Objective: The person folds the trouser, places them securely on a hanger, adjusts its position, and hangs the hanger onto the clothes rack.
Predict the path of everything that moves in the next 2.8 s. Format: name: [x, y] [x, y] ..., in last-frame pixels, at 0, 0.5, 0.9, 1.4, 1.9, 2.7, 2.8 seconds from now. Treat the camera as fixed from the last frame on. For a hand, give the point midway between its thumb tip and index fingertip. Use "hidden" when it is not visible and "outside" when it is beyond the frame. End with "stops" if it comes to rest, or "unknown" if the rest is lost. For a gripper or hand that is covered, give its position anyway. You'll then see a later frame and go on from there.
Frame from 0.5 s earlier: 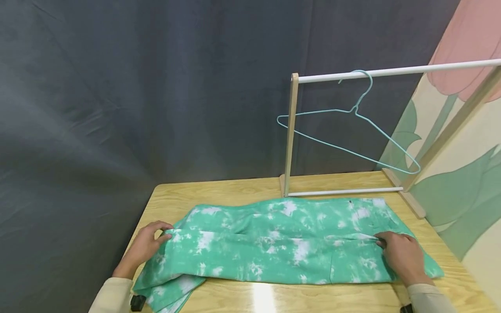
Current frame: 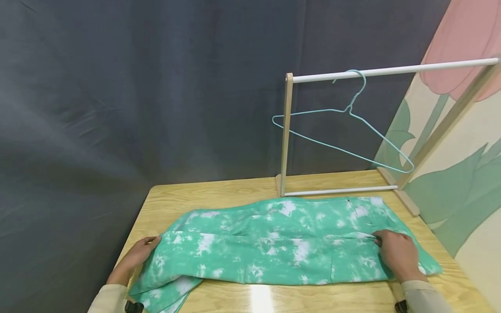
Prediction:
left hand: [164, 235] [162, 234] [162, 228] [155, 235] [184, 249] [150, 234] [152, 234]

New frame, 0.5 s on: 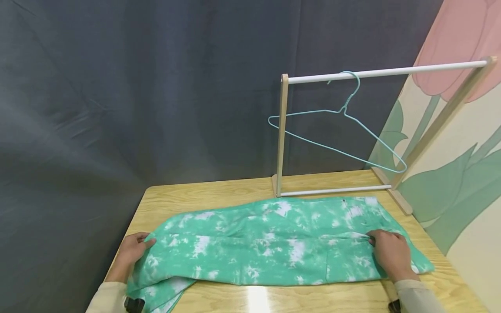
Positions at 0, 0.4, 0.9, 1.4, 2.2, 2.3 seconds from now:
left hand: [157, 237] [157, 230] [150, 237] [180, 251] [145, 236] [147, 236]

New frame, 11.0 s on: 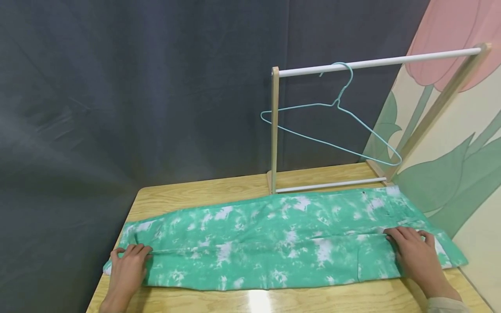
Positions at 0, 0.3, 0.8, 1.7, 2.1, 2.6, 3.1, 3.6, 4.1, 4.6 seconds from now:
green tie-dye trousers: [282, 242] [282, 241] [280, 234] [280, 236] [280, 236] [279, 236] [279, 235] [279, 229] [278, 226] [280, 230]
left hand: [157, 254] [153, 252] [151, 244] [164, 250] [160, 249] [147, 251] [136, 246] [126, 239] [139, 225] [169, 247]
right hand: [392, 237] [394, 230] [391, 211] [376, 228] [378, 225] [403, 221] [416, 210] [420, 195] [406, 177] [360, 217]

